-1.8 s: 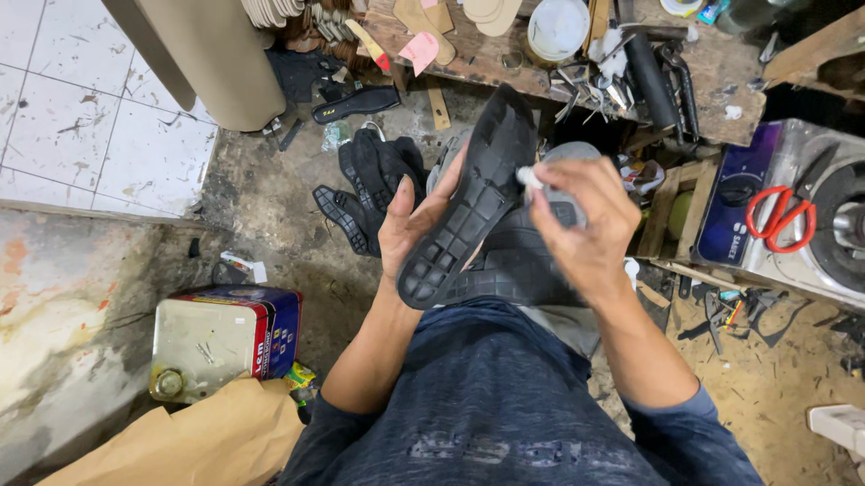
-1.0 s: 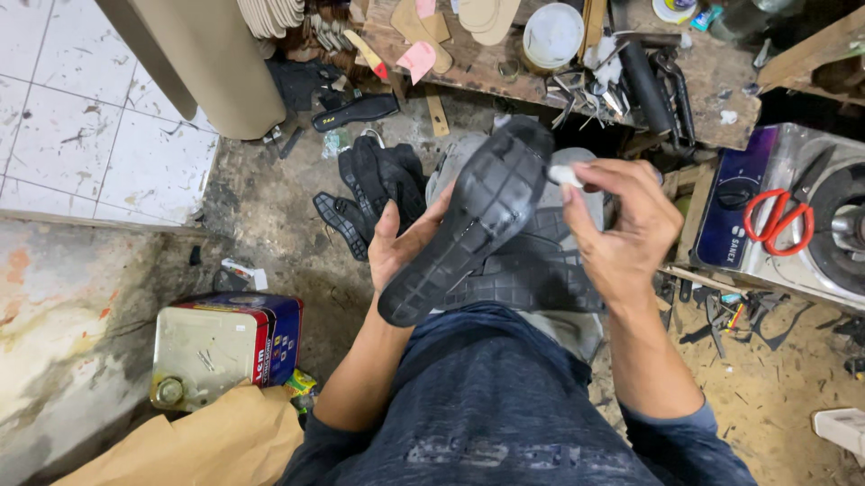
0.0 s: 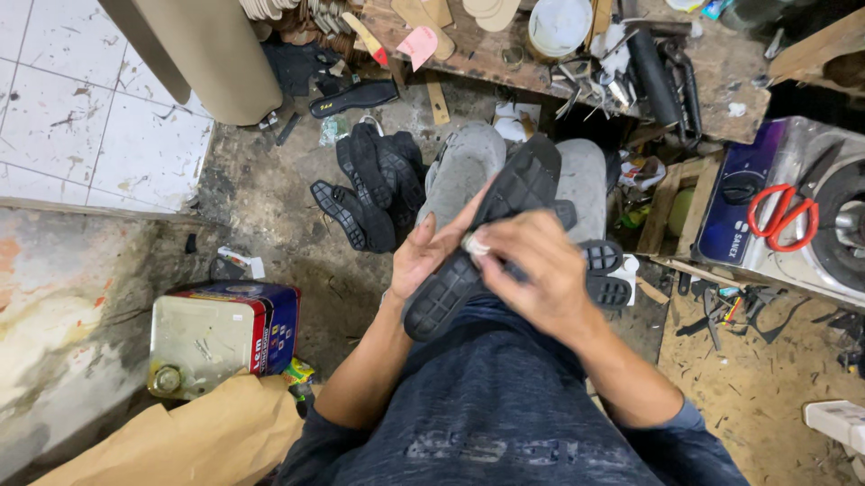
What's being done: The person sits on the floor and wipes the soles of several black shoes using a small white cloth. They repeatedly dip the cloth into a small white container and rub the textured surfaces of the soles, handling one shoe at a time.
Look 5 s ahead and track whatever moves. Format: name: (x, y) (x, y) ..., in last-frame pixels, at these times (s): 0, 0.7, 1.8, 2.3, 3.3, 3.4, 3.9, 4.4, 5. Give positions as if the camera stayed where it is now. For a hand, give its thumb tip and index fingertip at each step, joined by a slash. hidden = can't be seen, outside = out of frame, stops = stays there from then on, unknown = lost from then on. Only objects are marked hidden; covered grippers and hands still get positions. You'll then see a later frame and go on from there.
small white cloth: (476, 244) (510, 211) (456, 271) (587, 150) (584, 163) (584, 163) (580, 163) (582, 164) (583, 143)
black rubber shoe sole: (484, 232) (480, 229) (472, 214) (426, 209) (374, 190) (344, 189) (346, 201) stops
black rubber shoe sole: (603, 292) (603, 292) (603, 292) (603, 292) (603, 292) (603, 292) (603, 292) (516, 292) (334, 214)
left hand: (423, 218)/(505, 187) (421, 211)/(499, 179) (408, 197)/(476, 160) (387, 192)/(410, 159) (321, 183)/(358, 152) (281, 193)/(316, 153) (359, 221)/(344, 195) (488, 305)/(495, 276) (376, 249)/(393, 238)
right hand: (480, 255)/(485, 239) (518, 220)/(525, 207) (454, 285)/(454, 271) (594, 156)/(597, 143) (592, 168)/(592, 161) (592, 167)/(593, 159) (589, 166)/(590, 158) (589, 166)/(591, 159) (590, 146)/(588, 130)

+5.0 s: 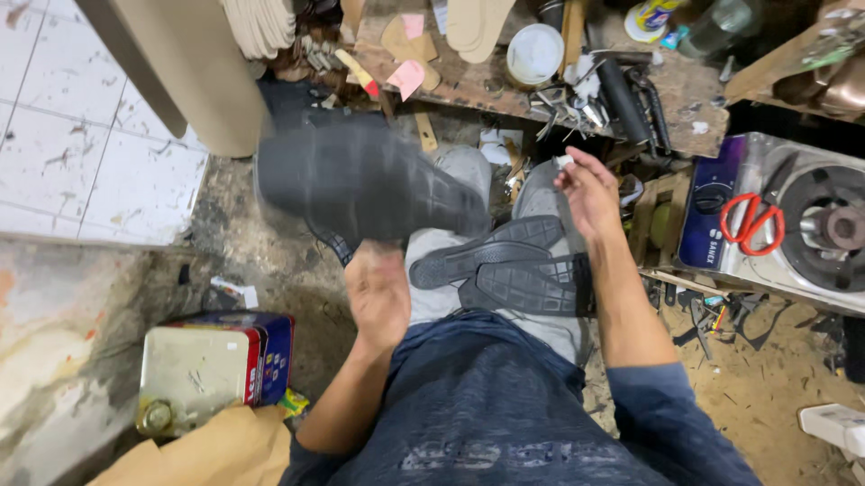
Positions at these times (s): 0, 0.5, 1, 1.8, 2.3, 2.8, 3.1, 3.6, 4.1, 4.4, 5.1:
small white cloth: (564, 161) (542, 61) (539, 62) (455, 221) (437, 282) (437, 267) (437, 288) (456, 254) (434, 282) (439, 267) (551, 151)
black rubber shoe sole: (368, 182) (443, 270) (414, 253) (473, 202) (461, 205) (459, 207) (448, 207) (436, 202) (431, 198) (425, 194) (466, 210)
left hand: (378, 256)/(394, 246) (406, 253)/(438, 210) (384, 234)/(403, 199) (442, 188)/(461, 146) (436, 189)/(450, 150) (436, 189)/(448, 150) (422, 190)/(435, 150) (402, 187)/(413, 143) (393, 189)/(405, 144) (389, 185)/(400, 142) (386, 191)/(450, 162)
right hand: (571, 163)/(568, 149) (537, 70)/(542, 52) (535, 67)/(534, 51) (462, 233)/(457, 211) (444, 294)/(439, 278) (448, 284)/(443, 270) (449, 302)/(441, 286) (460, 271)/(457, 254) (443, 294)/(438, 279) (451, 282)/(451, 271) (563, 154)/(559, 138)

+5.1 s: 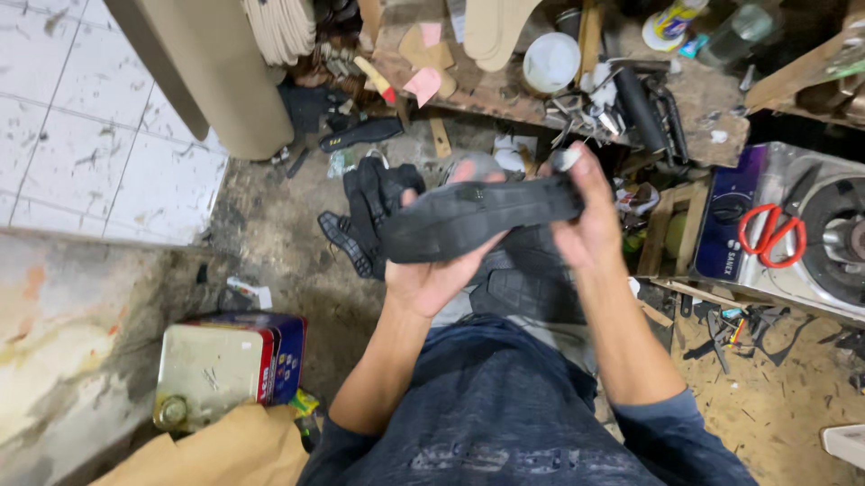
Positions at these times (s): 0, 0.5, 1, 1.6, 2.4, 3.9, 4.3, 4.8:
small white cloth: (566, 159) (486, 204) (555, 71) (551, 73) (499, 171) (437, 303) (433, 312) (443, 303)
black rubber shoe sole: (480, 216) (412, 243) (406, 275) (417, 264) (477, 249) (458, 212) (442, 217) (433, 216)
left hand: (402, 197)/(466, 169) (378, 205)/(402, 169) (393, 261)/(427, 237) (386, 238)/(418, 210) (463, 234)/(475, 177) (440, 209)/(440, 153) (426, 205)/(423, 158) (414, 202)/(409, 156)
right hand: (578, 162)/(575, 146) (500, 207)/(500, 190) (548, 70)/(554, 55) (545, 74)/(543, 61) (509, 179)/(510, 154) (449, 313)/(446, 294) (448, 324)/(441, 308) (452, 322)/(448, 305)

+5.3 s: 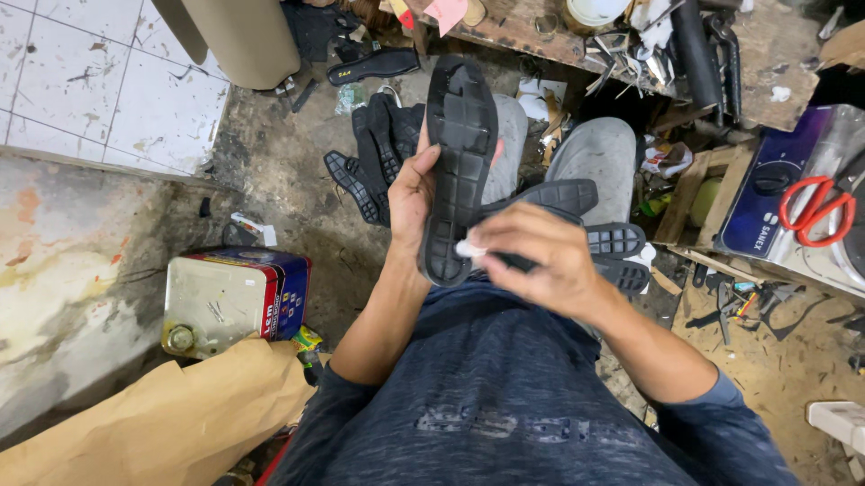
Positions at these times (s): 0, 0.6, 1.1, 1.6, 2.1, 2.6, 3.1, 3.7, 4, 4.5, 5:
small white cloth: (469, 248) (469, 258) (465, 257) (543, 151) (483, 230) (593, 147) (580, 155) (576, 154) (575, 156) (618, 165) (591, 165)
black rubber shoe sole: (456, 170) (452, 167) (460, 170) (502, 207) (458, 211) (414, 193) (363, 178) (374, 170) stops
black rubber shoe sole: (529, 212) (529, 212) (529, 212) (529, 212) (529, 212) (529, 212) (529, 212) (529, 212) (515, 220) (580, 216) (646, 261)
left hand: (434, 152)/(444, 99) (428, 152)/(436, 101) (444, 158)/(434, 101) (503, 189)/(520, 133) (444, 179)/(472, 143) (390, 177)/(417, 170) (315, 173)/(342, 151) (434, 185)/(435, 165) (488, 242)/(491, 210) (482, 267)/(490, 244) (470, 278)/(469, 246)
right hand: (481, 261)/(479, 242) (475, 271)/(477, 257) (471, 271)/(472, 254) (544, 164)/(553, 147) (490, 240)/(492, 225) (600, 155)/(600, 138) (587, 157)/(586, 143) (585, 157)/(585, 142) (584, 158)/(583, 144) (626, 171)/(626, 156) (594, 170)/(597, 155)

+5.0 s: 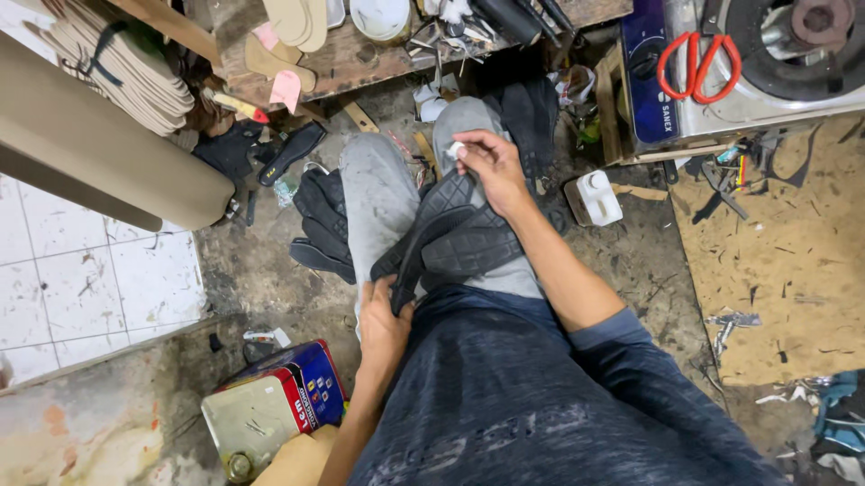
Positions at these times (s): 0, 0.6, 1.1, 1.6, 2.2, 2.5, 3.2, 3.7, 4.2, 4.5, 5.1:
small white cloth: (456, 150) (425, 192) (461, 208) (474, 187) (430, 48) (372, 2) (371, 6) (333, 120) (310, 198) (309, 237) (304, 210)
black rubber shoe sole: (426, 246) (341, 430) outside outside (53, 249) outside (24, 125) outside (5, 251) (2, 277) (29, 286)
left hand: (409, 302)/(391, 275) (257, 366)/(243, 339) (382, 374)/(378, 324) (344, 311)/(369, 289) (326, 237)/(347, 209) (310, 221)/(328, 183) (303, 220)/(314, 184) (311, 193)/(321, 152) (307, 193)/(318, 144) (296, 195)/(305, 146) (301, 196)/(309, 148)
right hand: (460, 153)/(456, 139) (427, 194)/(424, 179) (464, 213)/(461, 196) (480, 189)/(475, 174) (441, 52)/(434, 35) (378, 10)/outside (373, 16)/outside (347, 127)/(335, 101) (323, 207)/(307, 188) (325, 241)/(304, 228) (319, 217)/(304, 202)

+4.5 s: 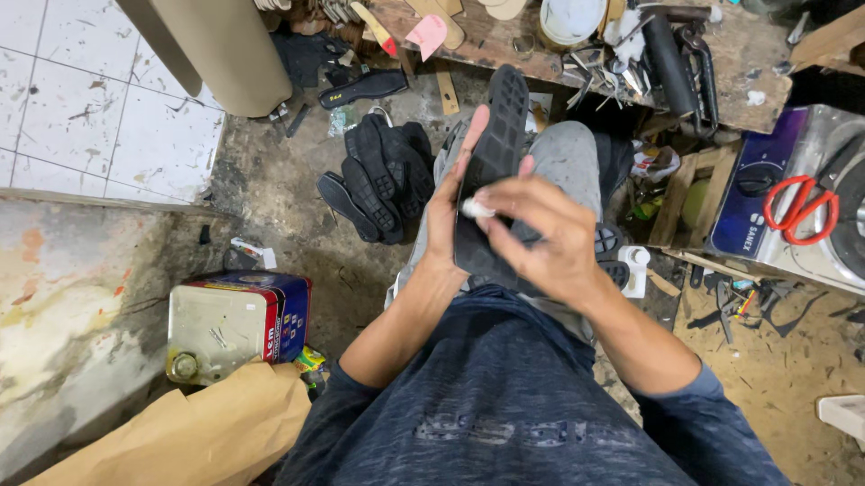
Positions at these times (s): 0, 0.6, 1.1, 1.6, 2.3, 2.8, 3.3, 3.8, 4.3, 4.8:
small white cloth: (477, 208) (487, 180) (448, 264) (460, 245) (476, 224) (465, 250) (596, 113) (519, 112) (565, 25) (557, 34)
black rubber shoe sole: (491, 173) (495, 176) (461, 161) (445, 159) (443, 164) (454, 166) (497, 194) (414, 194) (415, 223) (458, 191)
left hand: (463, 157)/(483, 112) (465, 159)/(488, 117) (430, 147)/(442, 103) (411, 147)/(422, 98) (412, 150)/(423, 103) (419, 153)/(438, 106) (443, 165)/(500, 153) (390, 168)/(418, 129) (398, 210)/(410, 167) (441, 196)/(452, 131)
right hand: (486, 218)/(482, 198) (494, 193)/(497, 174) (460, 276)/(453, 261) (468, 257)/(464, 243) (485, 237)/(479, 217) (476, 256)/(471, 239) (602, 119)/(601, 101) (530, 127)/(539, 105) (559, 31)/(558, 15) (559, 48)/(568, 29)

